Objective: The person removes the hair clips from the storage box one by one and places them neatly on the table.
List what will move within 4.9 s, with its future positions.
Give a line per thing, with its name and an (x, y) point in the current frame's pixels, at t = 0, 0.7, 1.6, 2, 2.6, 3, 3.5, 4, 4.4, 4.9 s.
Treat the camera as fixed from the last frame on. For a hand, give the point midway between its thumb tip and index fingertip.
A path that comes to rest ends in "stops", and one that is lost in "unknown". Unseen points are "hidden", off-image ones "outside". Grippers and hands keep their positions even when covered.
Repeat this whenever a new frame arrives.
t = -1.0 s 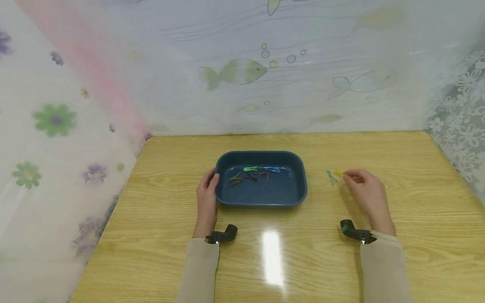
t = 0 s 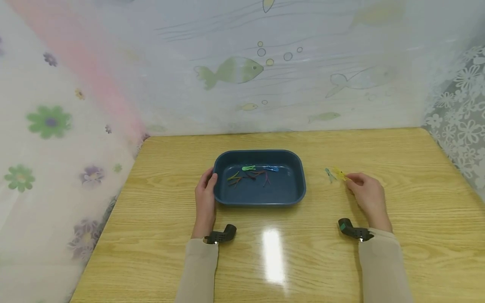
right hand: (345, 177) (345, 178) (342, 179) (342, 178) (346, 173) (339, 170) (325, 171) (312, 170) (303, 171) (290, 171)

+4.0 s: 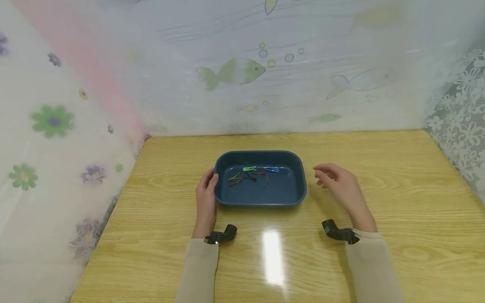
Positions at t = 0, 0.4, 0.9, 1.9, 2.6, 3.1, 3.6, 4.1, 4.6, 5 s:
blue hair clip: (273, 170) (273, 170) (273, 170) (273, 170) (273, 170) (268, 173) (268, 175) (267, 172) (267, 169) (264, 166)
right hand: (313, 170) (304, 172) (291, 172) (271, 158) (267, 166) (268, 171) (268, 174) (269, 174) (268, 169) (268, 169)

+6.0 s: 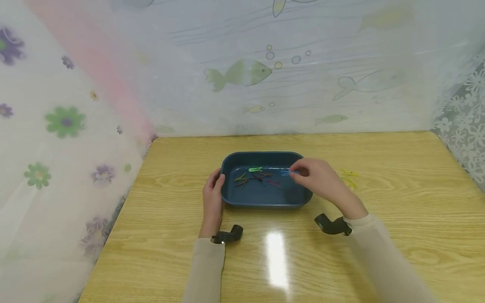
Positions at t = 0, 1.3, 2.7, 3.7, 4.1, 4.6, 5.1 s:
blue hair clip: (285, 173) (325, 165) (351, 165) (355, 174) (356, 177) (358, 179) (360, 180)
right hand: (288, 174) (326, 167) (351, 167) (356, 176) (359, 179) stops

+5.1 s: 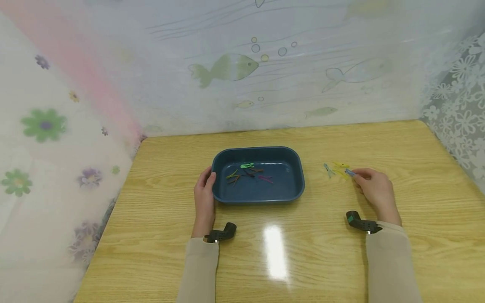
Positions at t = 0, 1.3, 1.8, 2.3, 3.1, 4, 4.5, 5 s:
right hand: (352, 172) (354, 166) (342, 162) (324, 161) (292, 173) (265, 171) (259, 168) (260, 170)

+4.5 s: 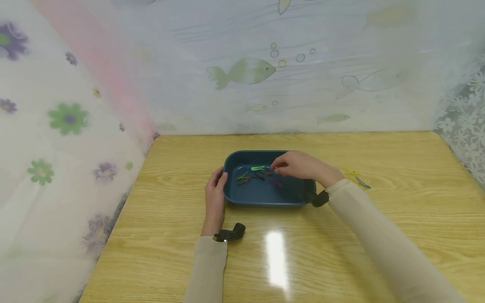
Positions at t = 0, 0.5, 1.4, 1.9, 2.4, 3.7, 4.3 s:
pink hair clip: (277, 183) (277, 183) (275, 181) (277, 177) (278, 171) (285, 166) (292, 166)
right hand: (271, 170) (271, 173) (272, 181) (274, 176) (274, 168) (281, 162) (287, 162)

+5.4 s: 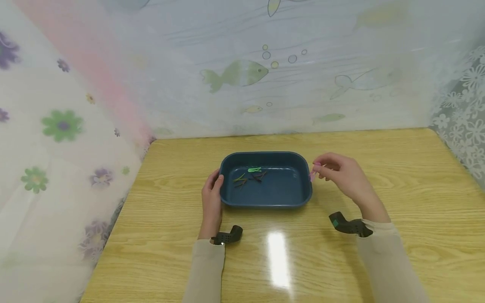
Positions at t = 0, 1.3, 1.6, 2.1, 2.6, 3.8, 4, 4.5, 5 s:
pink hair clip: (314, 172) (339, 179) (339, 180) (344, 181) stops
right hand: (311, 166) (340, 172) (343, 176) (349, 178) (352, 179) (351, 185) stops

